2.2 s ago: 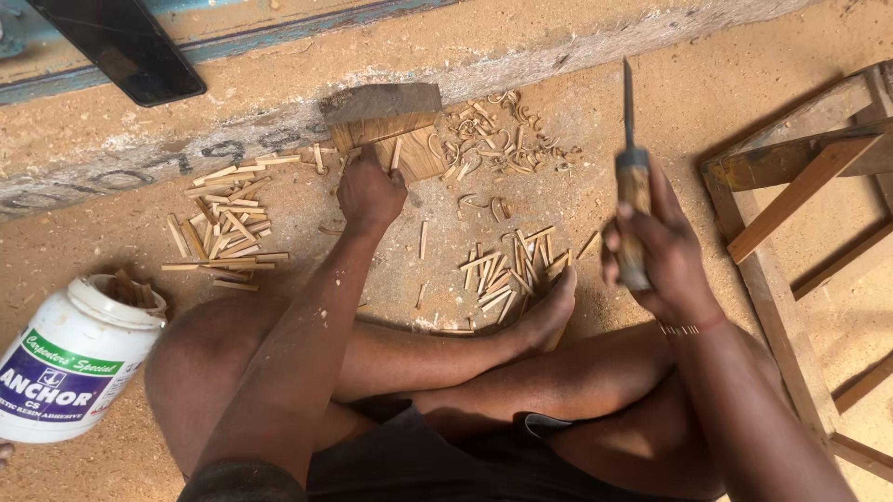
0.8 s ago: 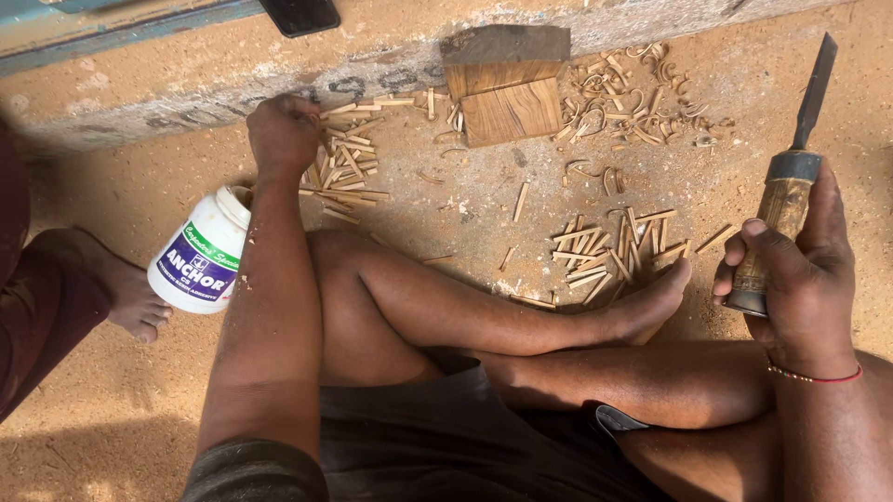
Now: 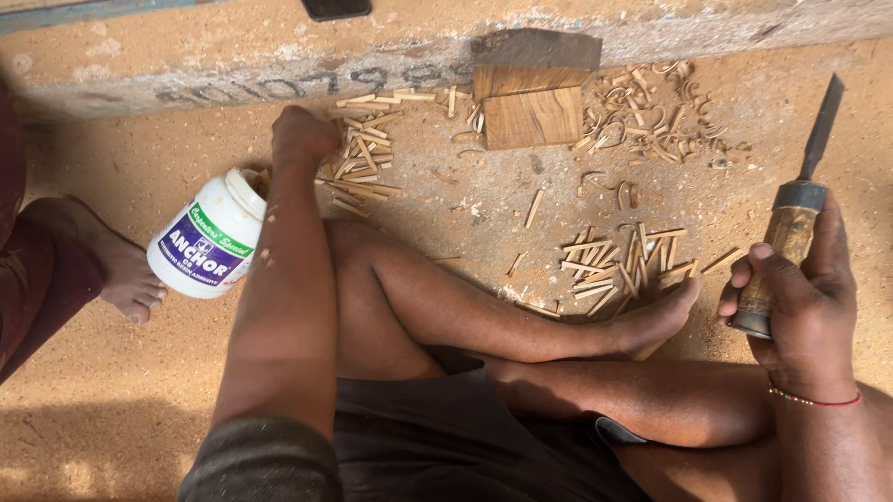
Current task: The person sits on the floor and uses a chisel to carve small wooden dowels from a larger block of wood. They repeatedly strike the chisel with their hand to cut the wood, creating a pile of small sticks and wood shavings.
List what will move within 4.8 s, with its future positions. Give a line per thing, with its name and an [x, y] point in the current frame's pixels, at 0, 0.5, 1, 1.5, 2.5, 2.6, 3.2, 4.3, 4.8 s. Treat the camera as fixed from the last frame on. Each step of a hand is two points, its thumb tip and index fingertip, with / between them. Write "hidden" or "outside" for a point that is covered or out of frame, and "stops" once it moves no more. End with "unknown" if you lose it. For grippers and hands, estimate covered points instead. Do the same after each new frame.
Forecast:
chisel with wooden handle: [800, 204] [754, 207] [639, 222] [536, 222] [524, 207] [524, 201] [554, 171] [550, 220] [533, 220]
small wooden dowel: hidden [481, 118] [512, 105] [518, 109] [514, 110] [514, 110] [514, 110] [521, 109] [522, 113]
left hand: [337, 125]/[316, 136] [476, 130]/[475, 138] [514, 117]/[502, 117] [522, 117]/[507, 118] [502, 248]/[527, 167] [502, 241]/[526, 159] [500, 181]/[502, 141] [524, 119]/[508, 121] [521, 200]/[539, 162]
right hand: [762, 252]/[819, 196] [721, 264]/[781, 193] [613, 276]/[666, 218] [531, 265]/[553, 207] [508, 258]/[547, 196] [503, 253]/[546, 190] [530, 213]/[574, 155] [538, 266]/[572, 205] [525, 264]/[558, 208]

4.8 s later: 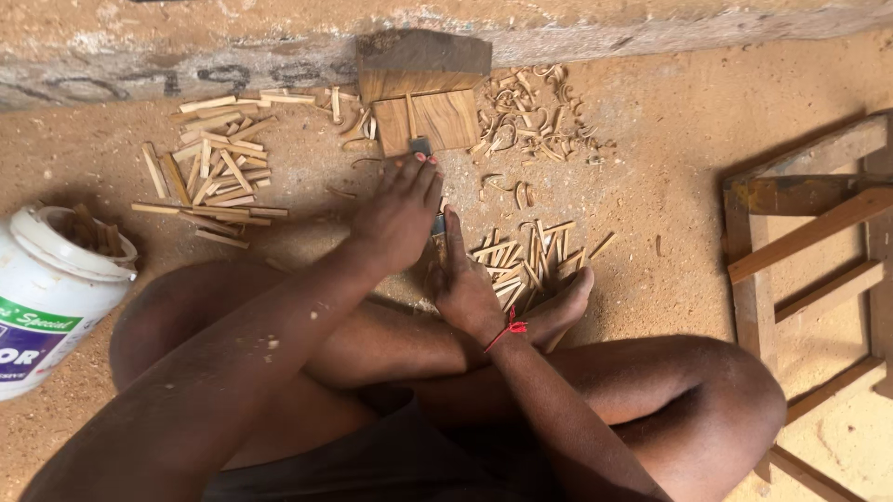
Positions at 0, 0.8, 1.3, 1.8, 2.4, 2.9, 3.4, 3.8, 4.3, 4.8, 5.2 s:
chisel with wooden handle: [437, 226] [422, 177] [583, 189] [640, 209] [654, 216] [629, 215] [610, 216] [589, 220] [570, 223] [464, 231] [438, 228]
small wooden dowel: [412, 114] [407, 109] [404, 105] [521, 196] hidden hidden hidden hidden hidden hidden hidden
small wooden dowel: hidden hidden hidden hidden hidden hidden hidden [383, 130] [407, 108] [415, 113] [416, 111]
left hand: [422, 206]/[435, 165] [415, 197]/[420, 122] [417, 125]/[389, 102] [508, 202]/[517, 186] [400, 150]/[400, 139] [168, 125]/[176, 120] [230, 134]/[231, 125] [371, 152]/[365, 141] [414, 125]/[404, 124] [423, 120]/[403, 118] [410, 125]/[412, 125]
right hand: [434, 271]/[459, 211] [413, 223]/[441, 156] [560, 245]/[607, 173] [605, 262]/[666, 195] [616, 262]/[685, 201] [598, 271]/[651, 199] [583, 270]/[634, 199] [564, 276]/[611, 202] [549, 278]/[593, 205] [463, 289]/[480, 218] [436, 275]/[456, 208]

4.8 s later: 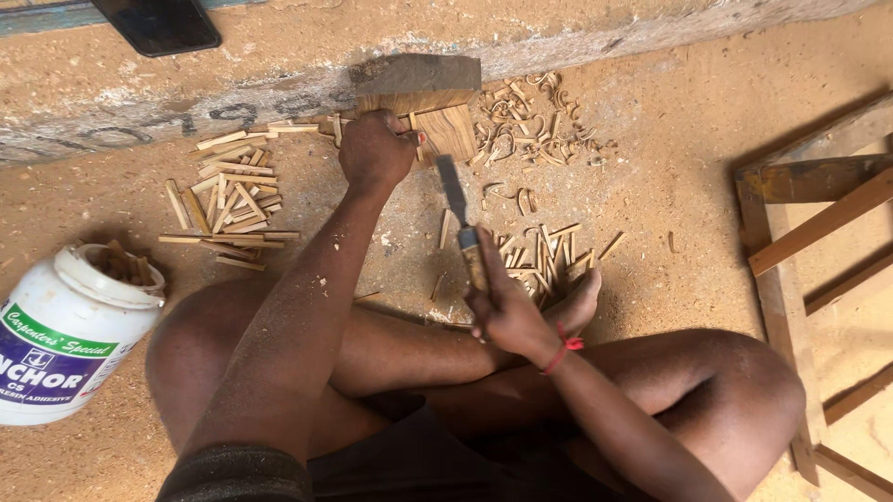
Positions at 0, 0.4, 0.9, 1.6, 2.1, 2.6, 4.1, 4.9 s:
chisel with wooden handle: [469, 241] [445, 240] [440, 228] [512, 180] [580, 219] [640, 198] [618, 202] [611, 207]
small wooden dowel: [416, 131] [416, 129] [416, 131] [416, 131] [452, 133] hidden hidden hidden
left hand: [424, 136]/[405, 136] [411, 142]/[414, 142] [423, 267]/[438, 188] [416, 160]/[402, 143] [449, 150]/[447, 135] [488, 245]/[503, 216] [240, 139]/[248, 150] [260, 159]/[251, 152]
right hand: [471, 298]/[484, 227] [446, 285]/[461, 219] [439, 275]/[460, 214] [491, 231]/[532, 163] [555, 270]/[606, 198] [600, 250]/[673, 185] [584, 263]/[646, 185] [578, 264]/[641, 192]

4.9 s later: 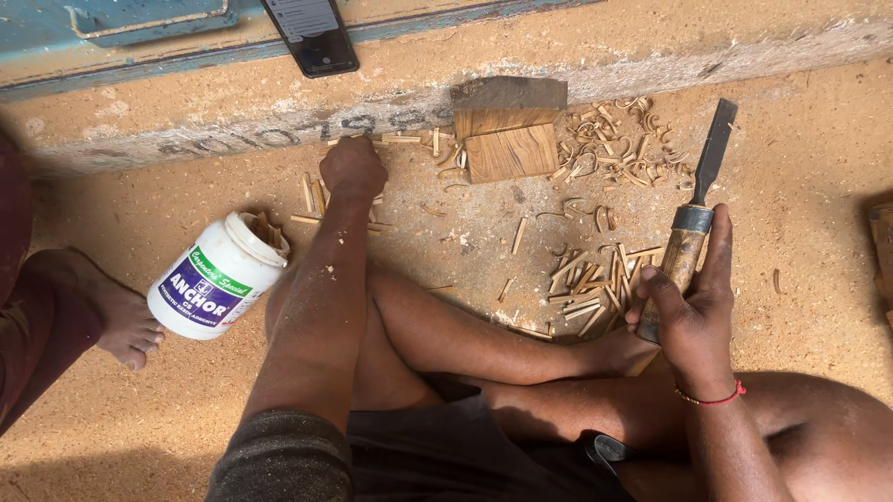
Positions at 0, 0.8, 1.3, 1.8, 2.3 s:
chisel with wooden handle: [691, 224] [672, 226] [662, 228] [662, 228] [654, 229]
small wooden dowel: hidden [437, 161] [479, 161] [436, 147] hidden
left hand: [373, 167]/[367, 161] [430, 155]/[441, 134] [474, 167]/[471, 159] [430, 182]/[425, 164] [354, 158]/[345, 159]
right hand: [649, 279]/[727, 211] [634, 277]/[706, 207] [627, 277]/[696, 211] [624, 281]/[689, 210] [619, 280]/[685, 211]

